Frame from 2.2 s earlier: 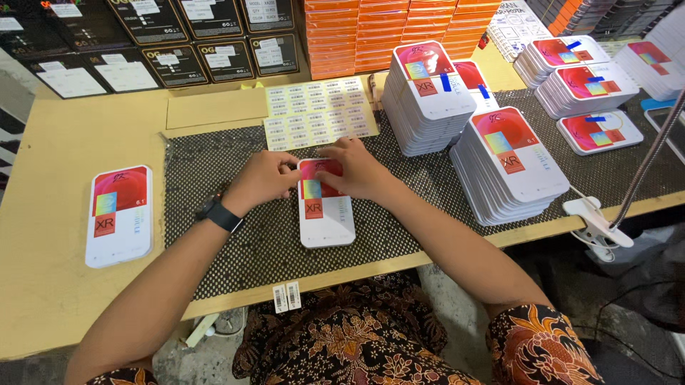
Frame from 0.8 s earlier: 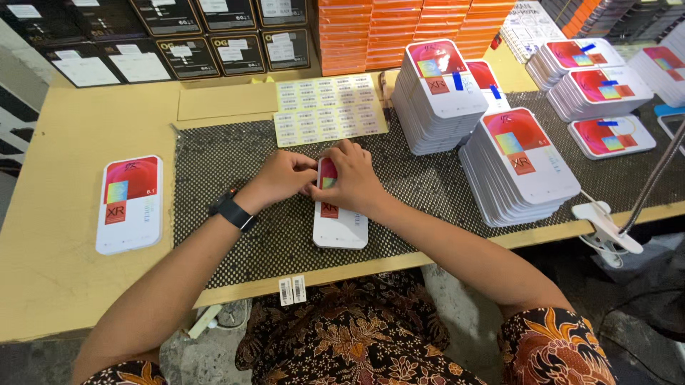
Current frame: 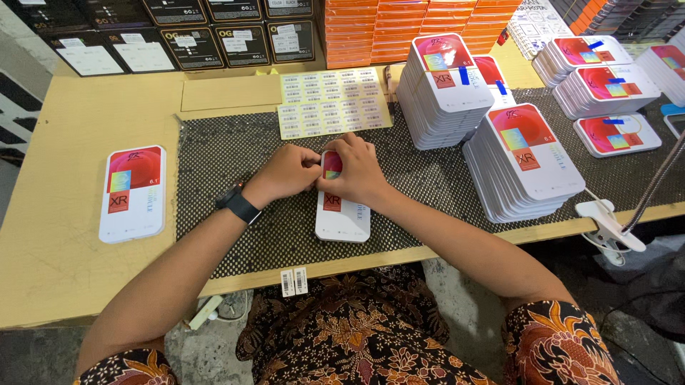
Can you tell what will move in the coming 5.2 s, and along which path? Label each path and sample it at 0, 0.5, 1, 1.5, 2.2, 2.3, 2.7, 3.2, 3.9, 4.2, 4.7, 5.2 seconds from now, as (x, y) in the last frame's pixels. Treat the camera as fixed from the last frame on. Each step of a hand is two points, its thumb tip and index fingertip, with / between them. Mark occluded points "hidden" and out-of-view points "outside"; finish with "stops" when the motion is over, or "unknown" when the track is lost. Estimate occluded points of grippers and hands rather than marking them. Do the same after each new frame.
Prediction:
white and red XR box lid with black foam lining: (344, 198) (352, 192) (363, 185) (368, 183) (374, 195) stops
left hand: (316, 169)/(322, 165) (320, 162)/(321, 164) (303, 160)/(305, 157) (300, 162)/(302, 165) (300, 161)/(302, 165) (300, 161)/(301, 166) (298, 159)/(299, 165) (296, 159)/(297, 164) (295, 156)/(296, 163) (295, 158)/(297, 165) (297, 150)/(296, 167) (309, 153)/(311, 158)
right hand: (313, 174)/(327, 152) (327, 162)/(333, 141) (355, 141)/(358, 134) (370, 144)/(357, 135) (365, 164)/(368, 152) (365, 164)/(368, 152) (362, 162)/(367, 148) (359, 161)/(363, 149) (343, 164)/(336, 164) (339, 167)/(334, 167) (334, 155)/(333, 158) (339, 138)/(339, 141)

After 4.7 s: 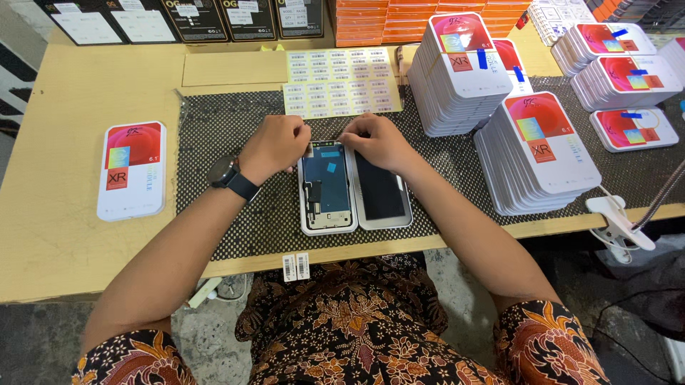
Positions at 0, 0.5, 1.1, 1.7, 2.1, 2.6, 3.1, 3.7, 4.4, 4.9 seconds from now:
phone replacement screen: (326, 186) (326, 181) (327, 156) (315, 127) (300, 99) (303, 103) (307, 110) (334, 135) (363, 120) (363, 121)
white printed instruction card: hidden hidden (303, 177) (344, 133) (329, 169) (326, 180) (326, 185) stops
left hand: (304, 131)/(301, 149) (316, 135)/(318, 140) (308, 111)/(313, 114) (285, 85)/(290, 85) (257, 65)/(259, 68) (262, 68)/(263, 69) (268, 72)/(269, 74) (308, 97)/(318, 98) (345, 150)/(350, 108) (341, 151)/(348, 110)
right hand: (341, 138)/(341, 141) (348, 120)/(347, 123) (337, 161)/(329, 157) (348, 144)/(349, 142) (339, 177)/(329, 123) (333, 181)/(342, 167) (330, 188)/(322, 151) (344, 138)/(338, 139) (367, 128)/(368, 127) (354, 135)/(360, 102)

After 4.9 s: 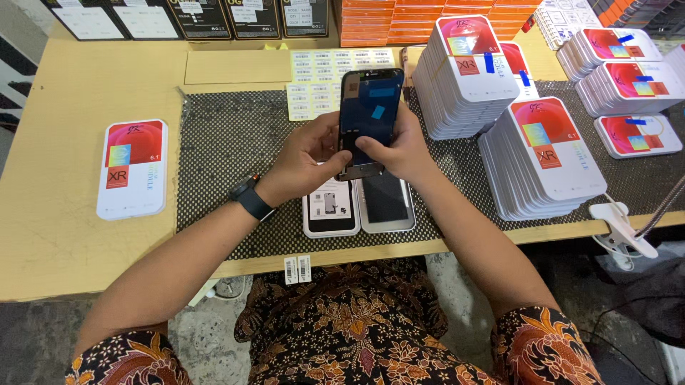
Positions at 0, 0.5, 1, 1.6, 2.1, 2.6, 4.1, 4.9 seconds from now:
phone replacement screen: (368, 124) (370, 123) (359, 111) (350, 107) (359, 101) stops
left hand: (345, 153)/(353, 113) (350, 155)/(356, 116) (343, 136)/(346, 94) (349, 140)/(338, 86) (326, 128)/(320, 74) (323, 126)/(316, 78) (333, 133)/(333, 85) (329, 137)/(333, 87)
right hand: (359, 138)/(366, 105) (352, 140)/(359, 106) (361, 129)/(361, 98) (356, 134)/(354, 113) (360, 124)/(359, 102) (364, 118)/(362, 93) (349, 125)/(366, 96) (354, 120)/(368, 92)

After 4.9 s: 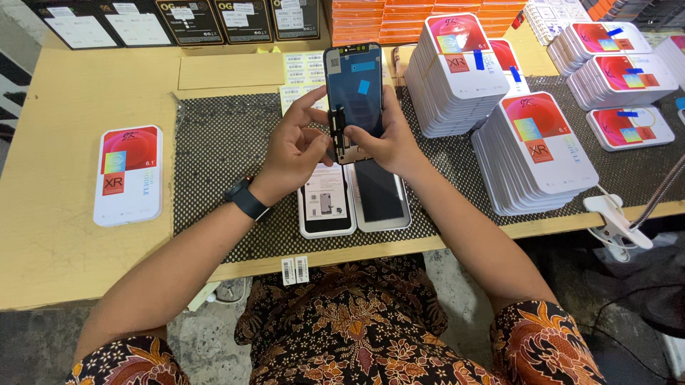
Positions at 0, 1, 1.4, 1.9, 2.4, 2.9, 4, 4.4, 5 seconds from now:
phone replacement screen: (354, 104) (350, 109) (348, 113) (349, 113) (355, 117) (356, 118) (353, 119) (349, 117) (362, 106)
left hand: (322, 139)/(323, 89) (333, 140)/(323, 96) (334, 140)/(331, 104) (335, 141)/(334, 106) (341, 144)/(344, 108) (341, 146)/(344, 111) (337, 148)/(344, 108) (338, 143)/(343, 102) (342, 163)/(342, 104)
right hand: (345, 122)/(358, 93) (340, 127)/(349, 107) (337, 130)/(347, 109) (345, 125)/(355, 106) (346, 126)/(351, 98) (346, 133)/(353, 89) (342, 137)/(345, 98) (344, 130)/(345, 92) (355, 112)/(359, 80)

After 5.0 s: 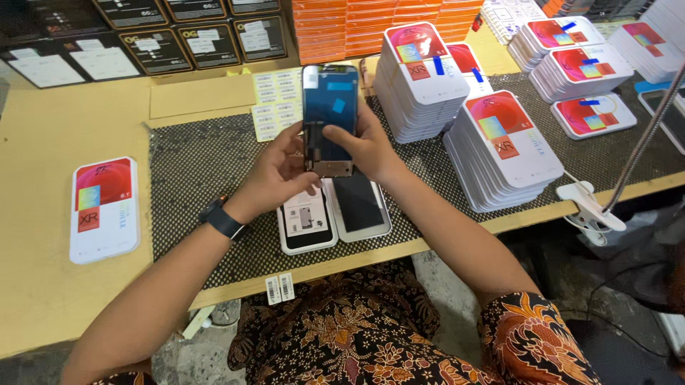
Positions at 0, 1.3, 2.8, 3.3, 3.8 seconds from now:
phone replacement screen: (329, 121) (306, 98) (299, 117) (306, 127) (308, 142)
left hand: (316, 177)/(309, 120) (301, 155)/(302, 114) (272, 129)/(286, 124) (277, 133)/(290, 138) (276, 132)/(289, 153)
right hand: (322, 128)/(323, 96) (332, 142)/(312, 118) (329, 145)/(310, 136) (333, 138)/(316, 130) (331, 146)/(314, 136)

